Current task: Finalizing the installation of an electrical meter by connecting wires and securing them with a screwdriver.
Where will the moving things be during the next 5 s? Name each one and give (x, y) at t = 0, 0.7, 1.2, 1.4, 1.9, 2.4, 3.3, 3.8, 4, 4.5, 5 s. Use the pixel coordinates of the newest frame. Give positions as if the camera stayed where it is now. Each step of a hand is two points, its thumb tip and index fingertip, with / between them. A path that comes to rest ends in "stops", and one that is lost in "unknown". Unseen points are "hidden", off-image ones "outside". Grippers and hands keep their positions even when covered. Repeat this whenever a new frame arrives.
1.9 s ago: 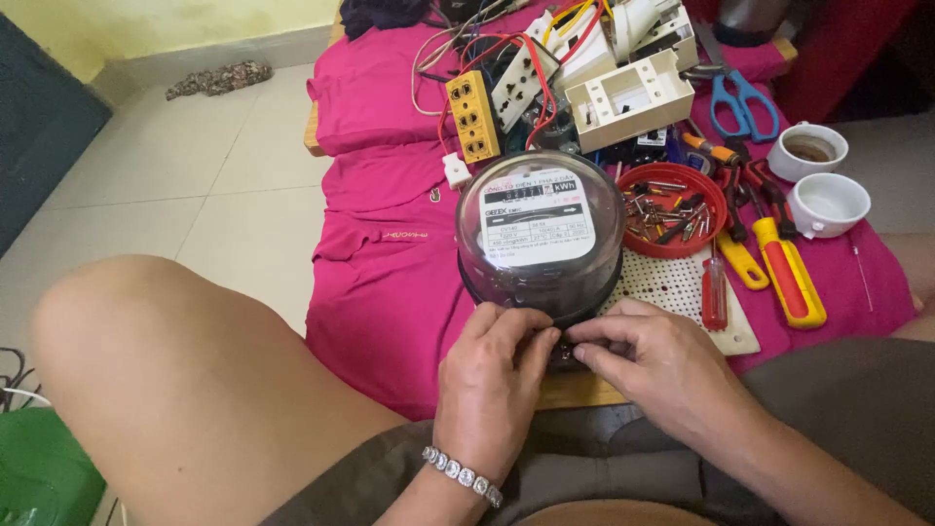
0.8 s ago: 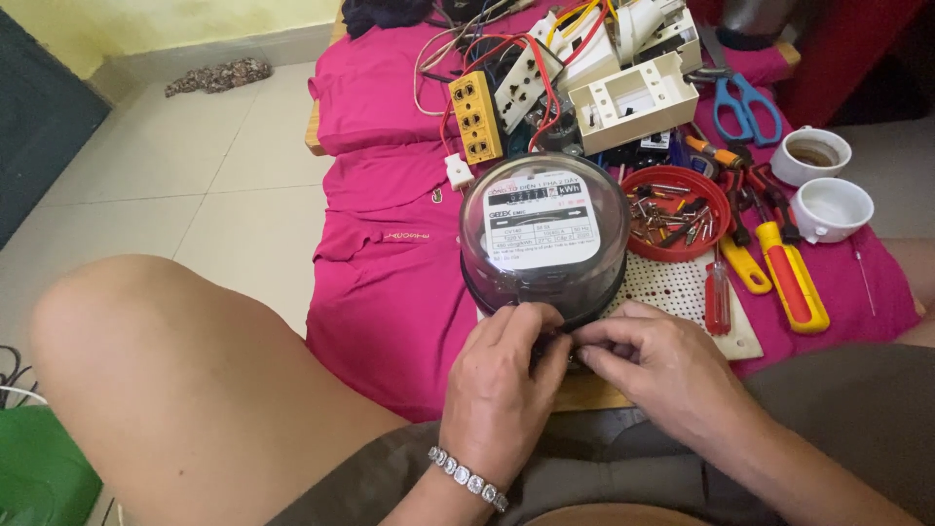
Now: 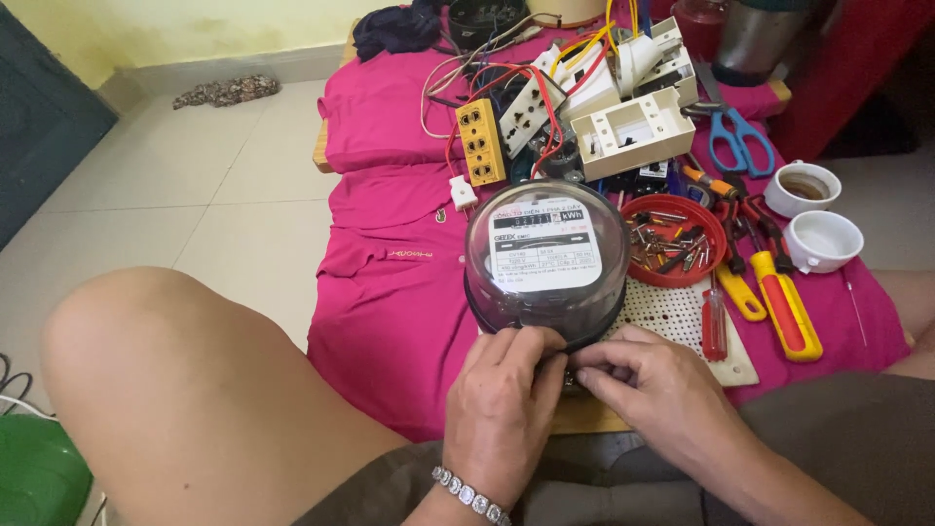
left hand: (553, 367)/(554, 347) (554, 366)/(567, 342) (553, 370)/(557, 345) (551, 367)/(561, 349) (552, 366)/(560, 344) (560, 373)/(569, 352) stops

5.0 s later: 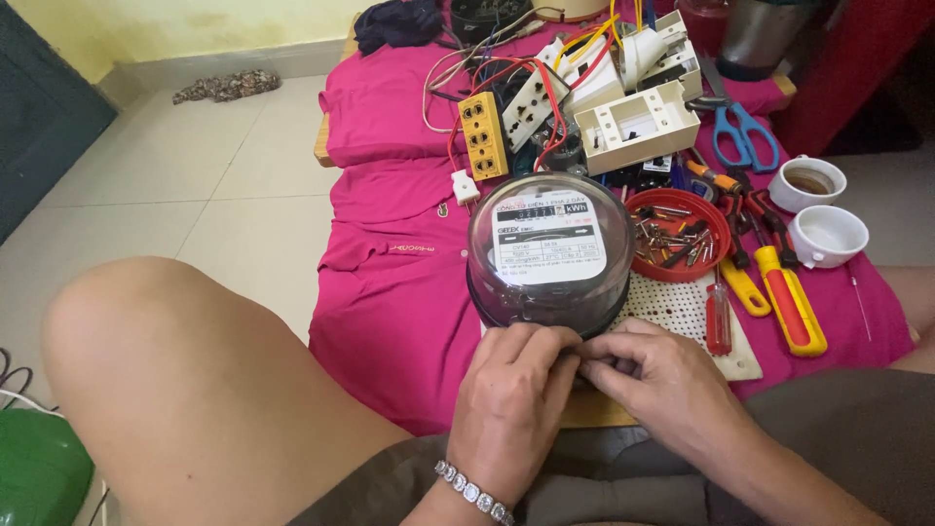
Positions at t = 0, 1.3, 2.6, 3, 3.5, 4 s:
left hand: (565, 366)/(573, 343) (557, 364)/(553, 342) (474, 183)/(512, 199) (479, 186)/(533, 190) (451, 189)/(494, 194) (437, 211)/(477, 214)
right hand: (596, 375)/(587, 363) (593, 375)/(586, 367) (647, 197)/(617, 197) (633, 164)/(575, 189) (697, 173)/(687, 185) (737, 237)/(747, 232)

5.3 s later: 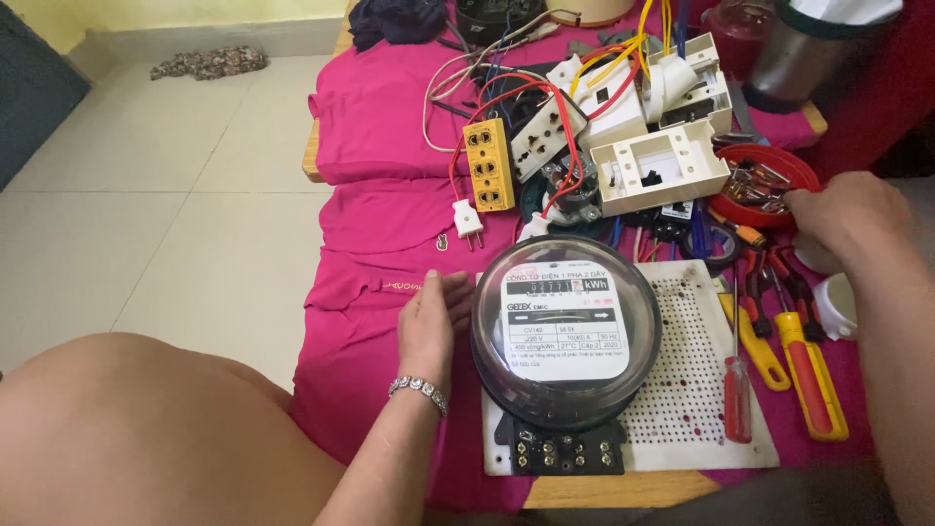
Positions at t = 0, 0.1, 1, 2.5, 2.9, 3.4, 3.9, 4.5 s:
round electric meter with clear dome: (565, 333) (565, 333) (565, 333) (565, 333) (552, 337) (536, 321) (523, 326) (615, 379)
white perforated mounting board: (669, 368) (669, 368) (669, 368) (669, 368) (658, 385) (664, 354) (657, 352) (766, 358)
small red-handled screwdriver: (736, 387) (736, 387) (825, 318) (739, 295) stops
left hand: (432, 275)/(468, 280) (432, 276)/(468, 280) (437, 279)/(468, 284) (477, 260)/(470, 304) (471, 254)/(473, 291) (465, 271)/(459, 276) (469, 265)/(465, 284) (495, 293)/(470, 329)
right hand: (801, 198)/(833, 223) (814, 193)/(847, 222) (807, 288)/(833, 311) (736, 445)/(755, 457) (761, 438)/(758, 429) (777, 415)/(757, 402) (690, 421)/(657, 367) (768, 386)/(712, 356)

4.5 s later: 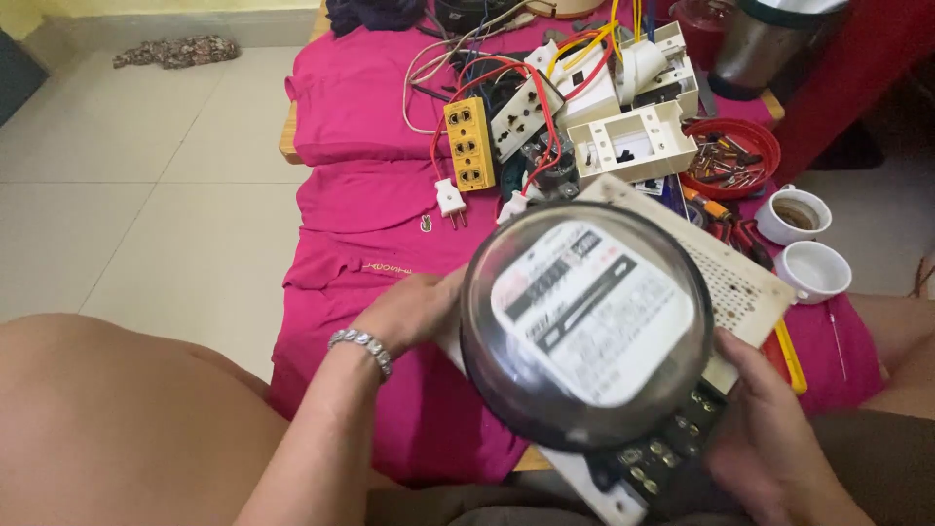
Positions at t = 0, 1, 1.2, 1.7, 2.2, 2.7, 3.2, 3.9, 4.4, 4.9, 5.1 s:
round electric meter with clear dome: (587, 324) (660, 383) (678, 400) (625, 389) (552, 346) (554, 331) (558, 342) (568, 342) (577, 337) stops
white perforated mounting board: (719, 292) (566, 267) (569, 267) (543, 261) (503, 236) (499, 227) (509, 233) (506, 239) (496, 244) (489, 253) (489, 253)
red cord with white plug: (513, 206) (513, 206) (506, 209) (507, 197) (501, 191) stops
yellow three-outlet socket strip: (469, 143) (469, 143) (469, 143) (448, 129) (447, 131) stops
left hand: (474, 261)/(449, 303) (492, 272)/(494, 279) (515, 270)/(522, 241) (454, 197)/(434, 200) (463, 210)/(445, 202) (459, 269)/(447, 287) (460, 282)/(446, 281) (425, 346)/(460, 324) (432, 367)/(434, 353) (461, 352)/(468, 342) (462, 348)/(467, 341)
right hand: (723, 336)/(675, 318) (682, 290)/(653, 320) (693, 296)/(662, 323) (693, 302)/(660, 324) (631, 260)/(601, 297) (630, 256)/(619, 283) (607, 258)/(633, 275) (670, 311)/(668, 336) (658, 310)/(666, 335) (670, 320)/(668, 318) (682, 313)/(673, 308)

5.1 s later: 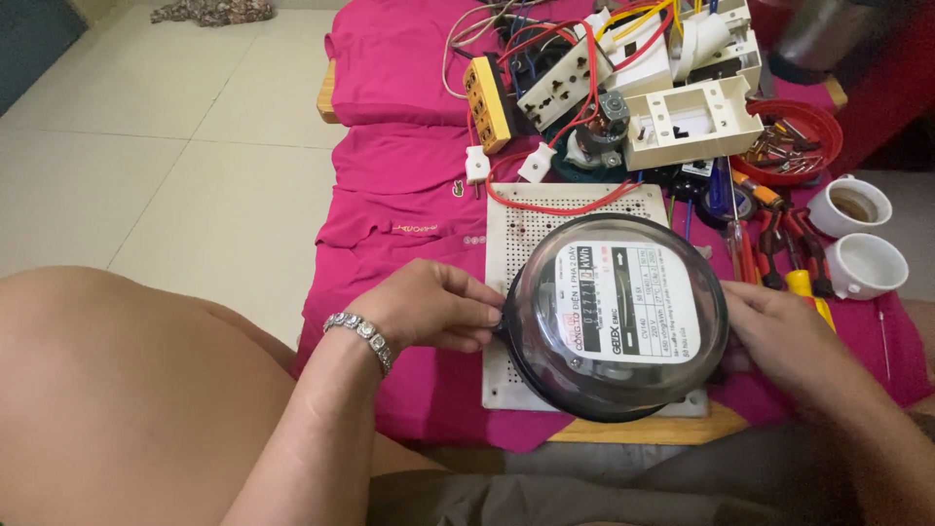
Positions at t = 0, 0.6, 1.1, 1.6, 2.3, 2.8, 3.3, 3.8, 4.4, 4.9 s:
red round dish of screws: (787, 142) (787, 142) (787, 142) (777, 132) (690, 211) (637, 211) stops
small metal screw: hidden hidden hidden hidden hidden hidden hidden hidden (546, 205) (483, 264)
left hand: (491, 316)/(496, 310) (484, 312)/(494, 306) (452, 245)/(455, 244) (458, 236)/(461, 232) (472, 240)/(471, 235) (479, 244)/(479, 240) (482, 246)/(482, 241) (477, 229)/(480, 226) (543, 228)/(549, 195) (479, 261)/(475, 264)
right hand: (719, 297)/(708, 293) (725, 294)/(700, 291) (802, 204)/(797, 202) (772, 173)/(777, 166) (715, 268)/(710, 260) (699, 234)/(692, 227) (650, 231)/(655, 231) (660, 212)/(666, 214) (565, 198)/(562, 178) (734, 266)/(683, 229)

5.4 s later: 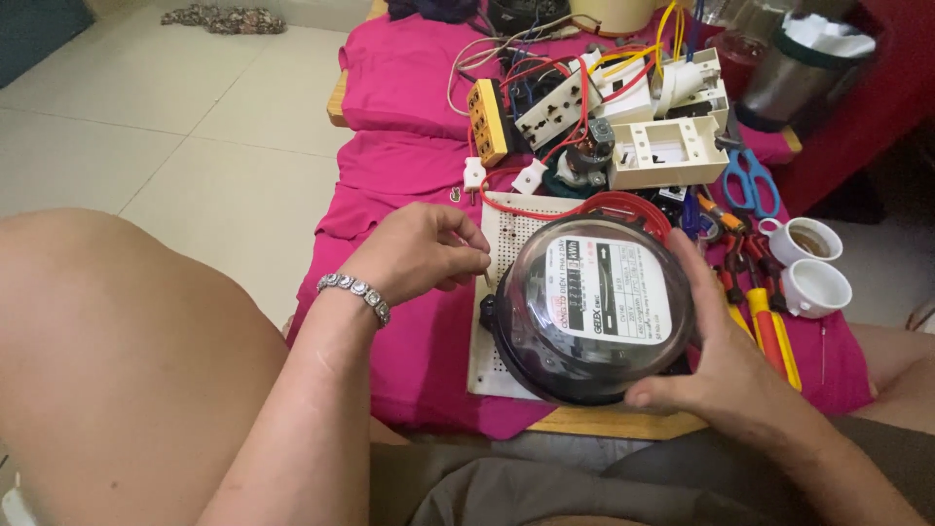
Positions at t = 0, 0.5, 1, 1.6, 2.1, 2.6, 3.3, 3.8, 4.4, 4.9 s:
left hand: (480, 262)/(479, 261) (476, 268)/(479, 267) (476, 285)/(485, 278) (482, 305)/(492, 294) (481, 296)/(489, 288) (480, 298)/(493, 290) (479, 304)/(488, 295) (482, 307)/(491, 280) (478, 306)/(492, 288) (483, 304)/(488, 298)
right hand: (626, 409)/(676, 234) (616, 411)/(683, 255) (615, 413)/(685, 257) (611, 411)/(677, 259) stops

